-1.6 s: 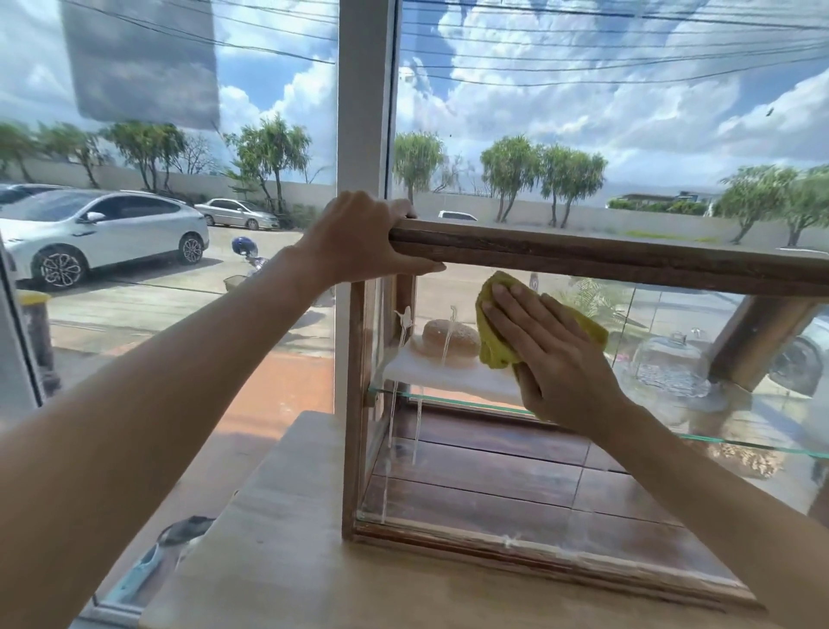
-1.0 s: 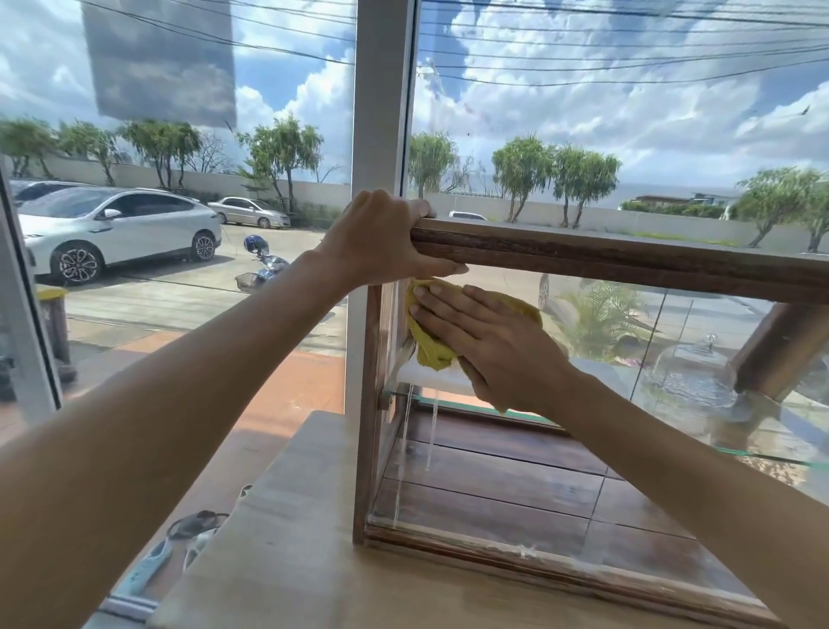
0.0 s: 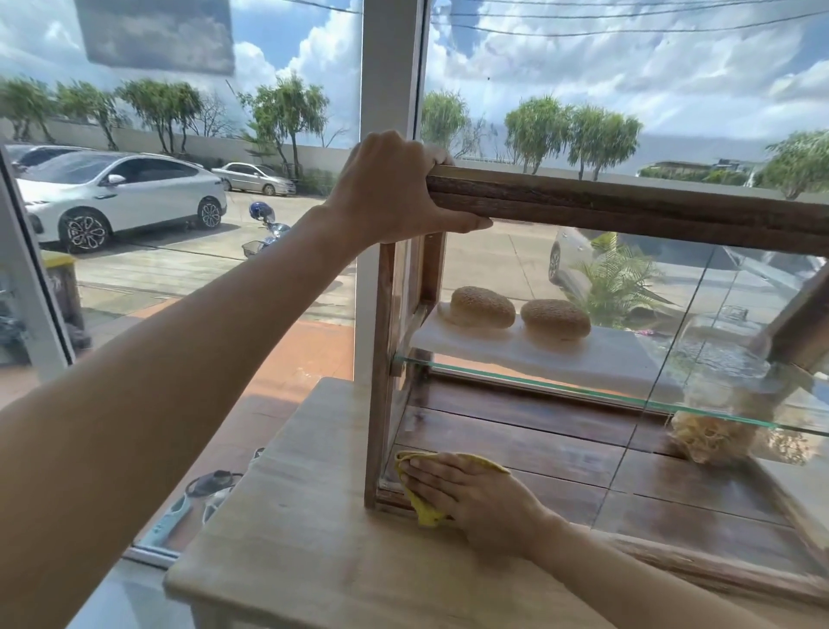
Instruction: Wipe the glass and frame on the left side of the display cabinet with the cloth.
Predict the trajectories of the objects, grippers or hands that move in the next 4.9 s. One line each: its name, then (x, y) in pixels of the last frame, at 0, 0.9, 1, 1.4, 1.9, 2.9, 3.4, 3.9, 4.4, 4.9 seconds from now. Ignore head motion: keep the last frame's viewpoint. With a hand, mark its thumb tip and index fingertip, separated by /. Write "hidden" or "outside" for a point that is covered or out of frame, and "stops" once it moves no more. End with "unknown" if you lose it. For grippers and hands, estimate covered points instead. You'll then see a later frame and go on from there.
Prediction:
yellow cloth: (427, 485) (466, 283) (447, 280) (426, 291) (414, 416) (411, 518) (464, 505) (467, 536) (576, 448) (556, 536)
left hand: (497, 209)/(459, 166) (494, 218)/(452, 177) (497, 217)/(454, 173) (494, 214)/(460, 156) (499, 211)/(456, 167) (502, 216)/(450, 178) (503, 220)/(449, 171) (507, 222)/(452, 166) (508, 227)/(447, 178) (498, 226)/(437, 179)
right hand: (455, 510)/(416, 477) (489, 310)/(443, 258) (470, 305)/(424, 253) (452, 322)/(407, 270) (438, 449)/(398, 401) (427, 531)/(384, 509) (489, 532)/(441, 499) (489, 555)/(442, 521) (609, 473)/(563, 418) (554, 606)/(576, 521)

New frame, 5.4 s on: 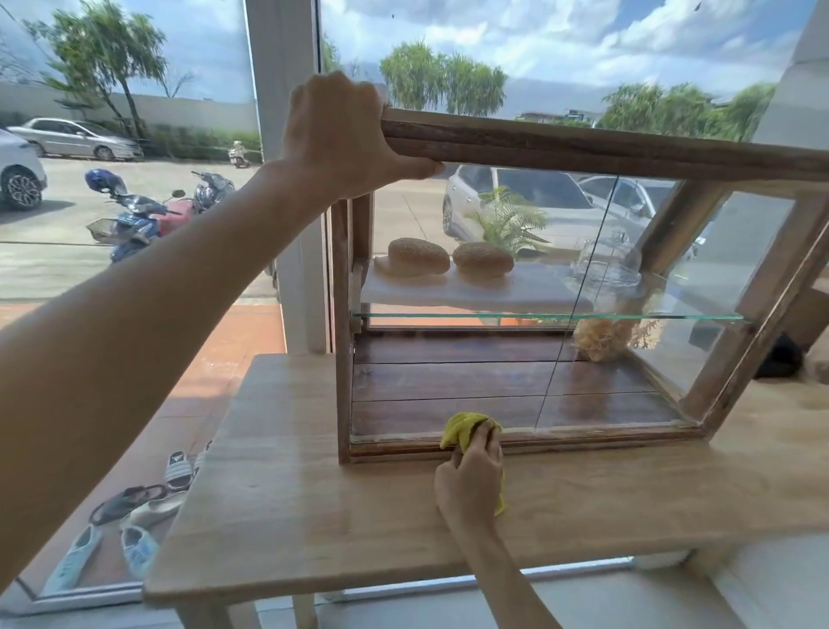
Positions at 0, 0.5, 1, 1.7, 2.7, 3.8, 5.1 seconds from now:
yellow cloth: (465, 434) (383, 446) (340, 460) (382, 462) (495, 457) (377, 457) (389, 276)
right hand: (459, 453)/(493, 419) (380, 462)/(413, 416) (338, 473)/(359, 422) (385, 474)/(395, 417) (488, 461)/(519, 422) (377, 481)/(403, 425) (396, 294)/(363, 247)

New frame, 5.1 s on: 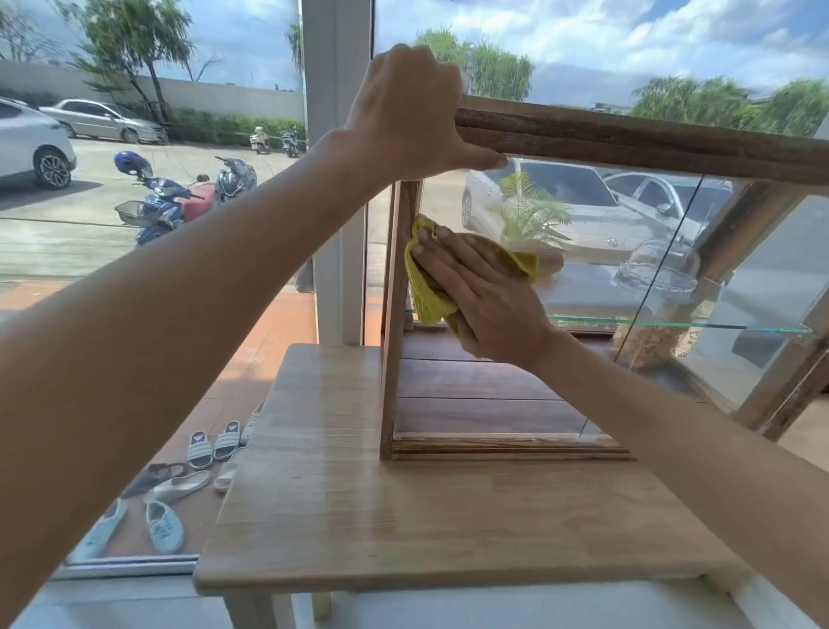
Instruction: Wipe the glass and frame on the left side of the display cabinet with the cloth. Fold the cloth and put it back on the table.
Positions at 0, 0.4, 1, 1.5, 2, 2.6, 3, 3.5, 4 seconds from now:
yellow cloth: (447, 272) (435, 377) (436, 449) (446, 428) (525, 237) (488, 284) (576, 336) (774, 361) outside
left hand: (518, 160)/(437, 121) (515, 161)/(439, 117) (509, 159)/(435, 119) (501, 163)/(451, 110) (516, 142)/(487, 110) (532, 184)/(542, 171) (615, 238)/(631, 228) (755, 362)/(705, 334) outside
right hand: (452, 291)/(422, 242) (445, 388)/(407, 355) (448, 479)/(397, 444) (466, 450)/(435, 416) (547, 257)/(535, 217) (498, 290)/(555, 237) (606, 278)/(596, 274) (798, 307)/(793, 313) outside

